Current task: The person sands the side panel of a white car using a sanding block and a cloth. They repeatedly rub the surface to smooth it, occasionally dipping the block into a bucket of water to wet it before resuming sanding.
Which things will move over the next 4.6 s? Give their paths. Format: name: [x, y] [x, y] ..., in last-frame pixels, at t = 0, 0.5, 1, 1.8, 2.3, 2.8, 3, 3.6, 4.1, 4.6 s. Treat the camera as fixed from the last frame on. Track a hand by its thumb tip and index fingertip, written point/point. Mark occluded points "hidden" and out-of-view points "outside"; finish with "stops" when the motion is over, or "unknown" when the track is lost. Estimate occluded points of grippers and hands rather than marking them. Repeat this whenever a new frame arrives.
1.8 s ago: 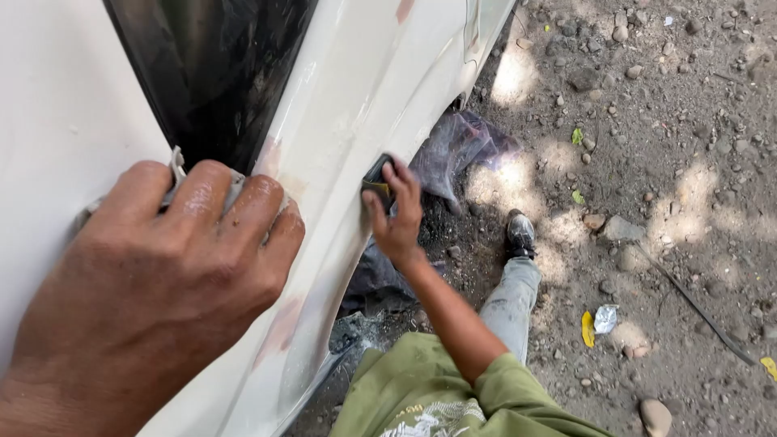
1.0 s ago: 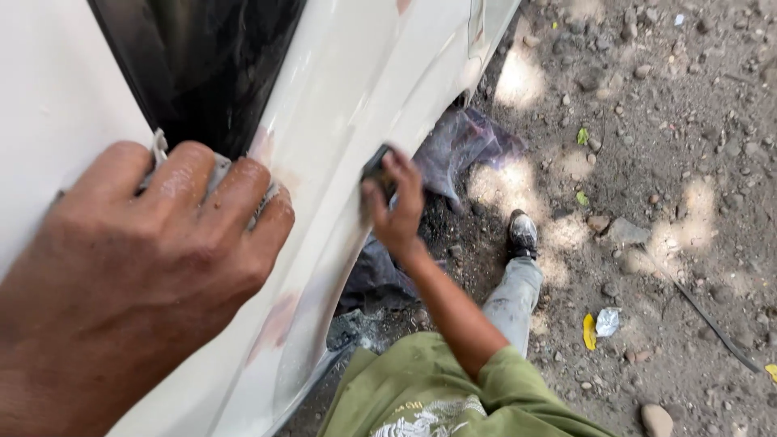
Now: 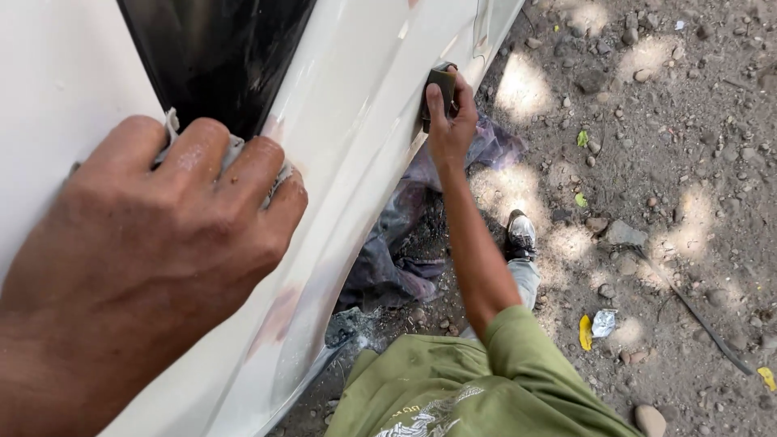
dark sanding block: [438, 92] [396, 151] [382, 180] [389, 185] [413, 147] [448, 107] [386, 190] [443, 92] [391, 179] [411, 147]
crumpled gray cloth: [204, 148] [200, 152] [188, 150] [184, 170] [182, 181] [184, 192] [176, 187] [186, 184] [186, 176] [170, 189]
left hand: [235, 199]/[229, 178] [239, 199]/[219, 178] [239, 195]/[225, 170] [239, 215]/[237, 178] [247, 231]/[251, 181] [243, 241]/[247, 191] [243, 242]/[243, 191] [240, 239]/[244, 191] [245, 229]/[250, 182] [235, 240]/[241, 194]
right hand: [428, 98]/[438, 82] [394, 144]/[406, 128] [378, 176]/[396, 153] [385, 181]/[400, 162] [411, 145]/[420, 129] [438, 106]/[440, 98] [380, 192]/[399, 168] [429, 105]/[432, 106] [381, 185]/[394, 164] [402, 155]/[413, 137]

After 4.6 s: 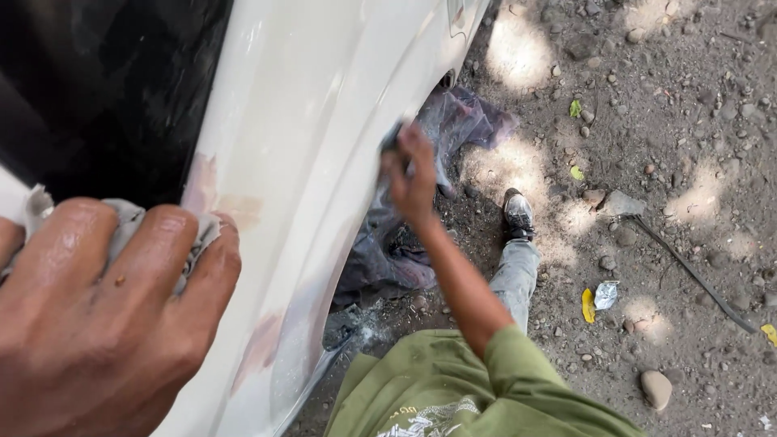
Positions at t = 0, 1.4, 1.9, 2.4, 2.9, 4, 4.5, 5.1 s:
dark sanding block: [396, 146] [373, 188] [393, 142] [426, 75] [384, 164] [420, 99] [378, 185] [406, 104]
crumpled gray cloth: [124, 228] [160, 174] [151, 190] [158, 181] [143, 188] [168, 222] [180, 223] [242, 102]
left hand: [202, 275]/[206, 223] [210, 218]/[166, 224] [201, 225]/[171, 216] [206, 228]/[192, 198] [194, 227]/[201, 188] [224, 273]/[185, 269] [224, 261]/[191, 254] [317, 99]/[279, 126]
right hand: [387, 155]/[397, 135] [376, 173]/[387, 148] [387, 136]/[389, 128] [414, 86]/[417, 87] [374, 162]/[386, 146] [411, 103]/[421, 96] [376, 172]/[383, 153] [394, 114]/[412, 102]

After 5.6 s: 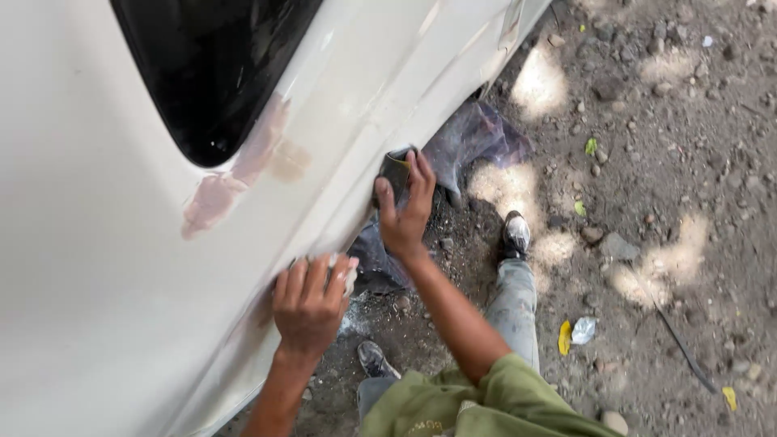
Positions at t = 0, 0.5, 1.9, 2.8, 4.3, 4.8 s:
dark sanding block: [395, 175] [437, 116] [431, 118] [455, 141] [440, 120] [544, 206]
crumpled gray cloth: [333, 274] [319, 294] [318, 298] [300, 297] [259, 323] [260, 312]
strip of masking tape: [511, 22] [511, 22] [511, 22] [481, 37] outside [486, 192]
left hand: [342, 278]/[341, 256] [344, 285]/[332, 280] [347, 282]/[333, 281] [323, 263]/[316, 266] [296, 306]/[283, 292] [291, 293]/[277, 282]
right hand: [395, 169]/[419, 142] [433, 112]/[448, 98] [437, 103]/[435, 101] [449, 128]/[447, 126] [431, 109]/[429, 89] [556, 211]/[555, 207]

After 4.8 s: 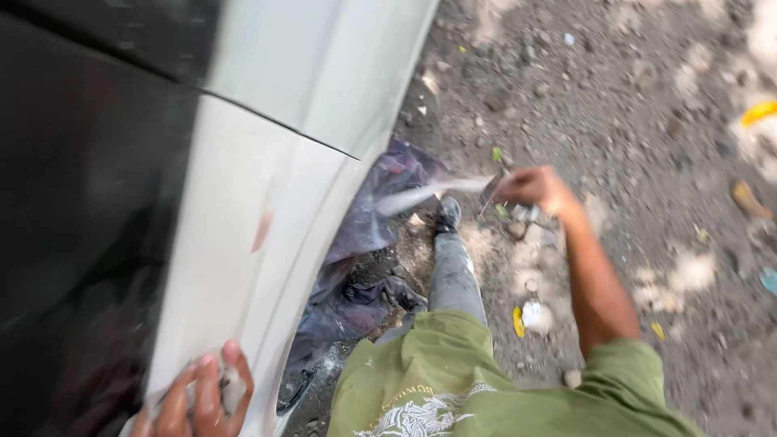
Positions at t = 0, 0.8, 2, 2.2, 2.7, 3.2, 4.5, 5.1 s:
dark sanding block: [493, 191] [400, 177] [392, 165] [393, 164] [382, 160] [393, 155] [385, 158] [375, 175]
crumpled gray cloth: [194, 391] [227, 371] [211, 379] [185, 413] [198, 402] [211, 391] [218, 375] [217, 377]
left hand: [228, 358]/[205, 359] [257, 335]/[239, 341] [249, 347]/[231, 339] [220, 378]/[206, 373] [228, 366]/[215, 367] [246, 354]/[224, 354] [254, 339]/[239, 337] [254, 346]/[239, 341]
right hand: [504, 196]/[505, 189] [397, 168]/[398, 164] [389, 153]/[389, 157] [390, 155]/[392, 155] [382, 147]/[385, 146] [391, 147]/[392, 154] [386, 135]/[388, 144] [378, 160]/[381, 159]

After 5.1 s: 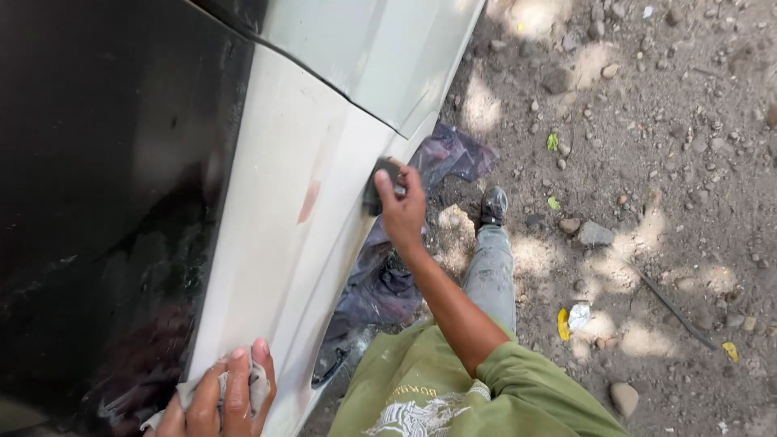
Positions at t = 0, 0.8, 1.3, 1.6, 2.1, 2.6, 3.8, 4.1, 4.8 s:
dark sanding block: [382, 185] [387, 182] [399, 170] [399, 170] [404, 170] [404, 174] [401, 185] [406, 159] [421, 160]
crumpled gray cloth: [221, 390] [226, 386] [228, 389] [225, 399] [224, 403] [224, 399] [222, 402] [432, 432] outside
left hand: [258, 358]/[241, 355] [265, 353]/[247, 348] [264, 359]/[246, 354] [262, 364]/[242, 368] [264, 370]/[242, 369] [262, 371]/[241, 372] [259, 370]/[243, 366] outside/[461, 411] outside
right hand: [385, 170]/[389, 167] [392, 161]/[396, 167] [400, 152]/[402, 158] [402, 155]/[404, 160] [402, 160]/[405, 169] [400, 163]/[408, 150] [399, 178]/[407, 165] [402, 149]/[408, 142] [420, 148]/[424, 152]

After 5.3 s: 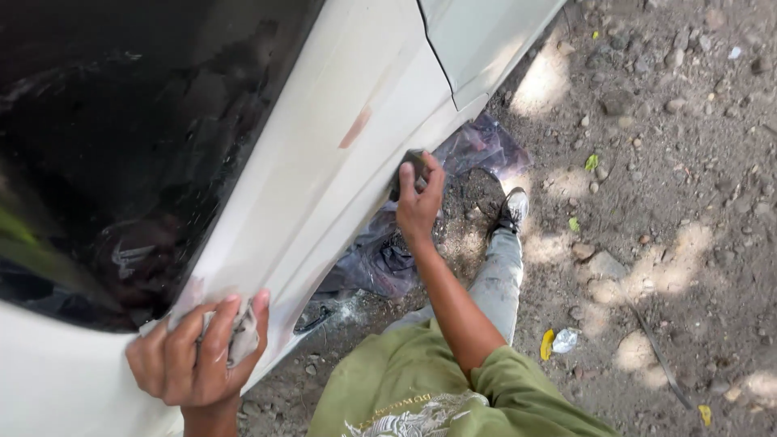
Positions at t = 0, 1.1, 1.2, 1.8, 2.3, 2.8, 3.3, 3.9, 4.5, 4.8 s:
dark sanding block: [409, 174] [419, 181] [451, 147] [405, 175] [429, 132] [423, 141] [412, 154] [440, 129] [432, 146] [421, 155]
crumpled gray cloth: [216, 336] [224, 331] [223, 339] [221, 323] [217, 322] [218, 325] [217, 323] [219, 326] [215, 324] [282, 262]
left hand: [258, 301]/[233, 299] [263, 305]/[244, 303] [264, 316]/[248, 310] [264, 303]/[244, 298] [262, 292]/[241, 295] [262, 295]/[244, 298] [262, 295]/[242, 297] [264, 303]/[242, 300] [268, 320]/[269, 300] [307, 240]/[296, 254]
right hand: [407, 166]/[421, 155] [429, 155]/[435, 151] [450, 134]/[450, 142] [407, 159]/[423, 145] [427, 128]/[430, 130] [427, 119]/[434, 119] [413, 145]/[421, 142] [436, 122]/[444, 125] [431, 131]/[442, 131] [417, 144]/[427, 143]

